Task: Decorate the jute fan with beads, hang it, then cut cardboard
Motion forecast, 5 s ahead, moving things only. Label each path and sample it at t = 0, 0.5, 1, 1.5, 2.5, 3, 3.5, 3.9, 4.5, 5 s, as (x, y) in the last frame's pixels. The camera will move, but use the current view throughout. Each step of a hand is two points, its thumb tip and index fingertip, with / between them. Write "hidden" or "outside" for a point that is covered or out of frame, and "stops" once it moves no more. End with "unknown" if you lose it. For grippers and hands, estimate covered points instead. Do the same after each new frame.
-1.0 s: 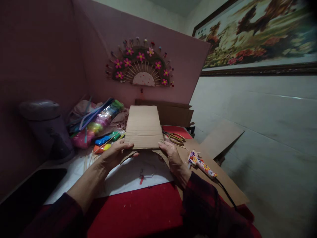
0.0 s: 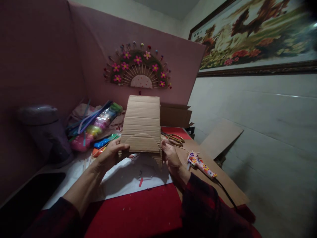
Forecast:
corrugated cardboard sheet: (142, 122) (145, 120) (144, 121) (144, 125) (144, 128) (145, 126) (144, 128) (148, 122) (138, 123) (140, 128)
semicircular cardboard piece: (141, 143) (143, 143) (143, 143) (144, 144) (144, 145) (143, 144) (143, 145) (146, 139) (133, 144) (135, 146)
left hand: (131, 147)/(134, 138) (131, 153)/(137, 137) (131, 145)/(138, 137) (135, 147)/(137, 141) (135, 147)/(137, 143) (130, 139)/(136, 137) (134, 147)/(136, 142) (137, 147)/(141, 141) (145, 147)/(146, 150) (143, 145)/(143, 147)
right hand: (161, 142)/(157, 151) (159, 143)/(155, 143) (158, 143)/(155, 142) (158, 143)/(156, 147) (157, 144)/(154, 147) (157, 144)/(154, 145) (159, 143)/(152, 145) (159, 144)/(155, 142) (149, 149)/(146, 146) (149, 150)/(146, 149)

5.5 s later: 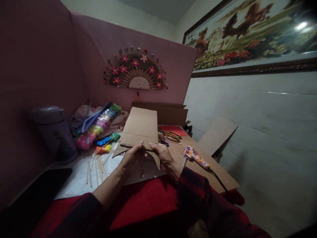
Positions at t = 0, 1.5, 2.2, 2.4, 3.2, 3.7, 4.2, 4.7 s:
corrugated cardboard sheet: (140, 128) (143, 127) (137, 125) (134, 123) (128, 120) (127, 113) stops
semicircular cardboard piece: (137, 141) (138, 142) (133, 140) (131, 138) (126, 136) (122, 133) stops
gold-handled scissors: (171, 136) (171, 136) (171, 135) (171, 135) (172, 125) (190, 167) (163, 163) (159, 161)
left hand: (145, 143)/(144, 146) (145, 143)/(144, 147) (141, 141)/(139, 142) (138, 139)/(136, 140) (135, 137)/(133, 139) (131, 135)/(129, 137) (131, 137)/(131, 138) (131, 137)/(131, 139)
right hand: (150, 144)/(146, 145) (150, 145)/(146, 146) (159, 132)/(158, 142) (169, 134)/(172, 134) (174, 131)/(175, 126) (184, 161)/(177, 163) (158, 160)/(156, 166) (155, 158)/(154, 165)

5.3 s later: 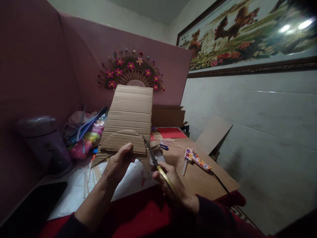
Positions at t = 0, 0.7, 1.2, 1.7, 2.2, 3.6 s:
corrugated cardboard sheet: (129, 118) (135, 118) (144, 119) (149, 117) (152, 122) (159, 125)
semicircular cardboard piece: (124, 141) (126, 143) (130, 144) (130, 145) (131, 146) (132, 150)
gold-handled scissors: (159, 169) (159, 169) (163, 169) (163, 170) (164, 168) (171, 169)
left hand: (132, 145)/(131, 148) (135, 146)/(131, 156) (139, 150)/(134, 163) (138, 151)/(132, 164) (139, 154)/(133, 165) (139, 159)/(133, 170)
right hand: (153, 172)/(152, 173) (153, 172)/(151, 172) (161, 173)/(153, 170) (155, 173)/(155, 174) (159, 169)/(153, 170) (168, 166)/(159, 172)

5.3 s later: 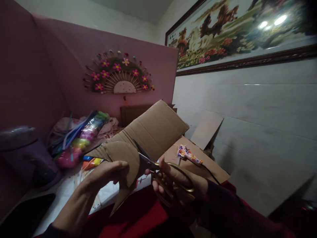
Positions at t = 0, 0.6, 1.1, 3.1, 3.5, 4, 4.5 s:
corrugated cardboard sheet: (151, 132) (151, 137) (152, 141) (153, 151) (153, 152) (156, 152) (157, 156)
semicircular cardboard piece: (122, 155) (124, 157) (126, 158) (124, 167) (127, 169) (126, 169) (129, 174)
gold-handled scissors: (163, 172) (161, 175) (161, 174) (163, 177) (161, 176) stops
left hand: (126, 164)/(119, 174) (128, 167)/(122, 174) (130, 168)/(124, 175) (123, 179)/(116, 187) (122, 183)/(118, 191) (122, 184)/(116, 192) (125, 189)/(116, 194)
right hand: (161, 156)/(149, 177) (160, 163)/(147, 180) (157, 165)/(148, 180) (161, 168)/(151, 182) (160, 173)/(151, 183) (157, 179)/(153, 183) (158, 182)/(153, 184)

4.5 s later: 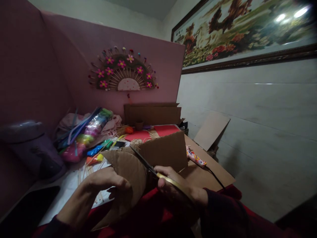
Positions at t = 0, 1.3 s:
left hand: (126, 186)/(117, 191) (124, 193)/(116, 194)

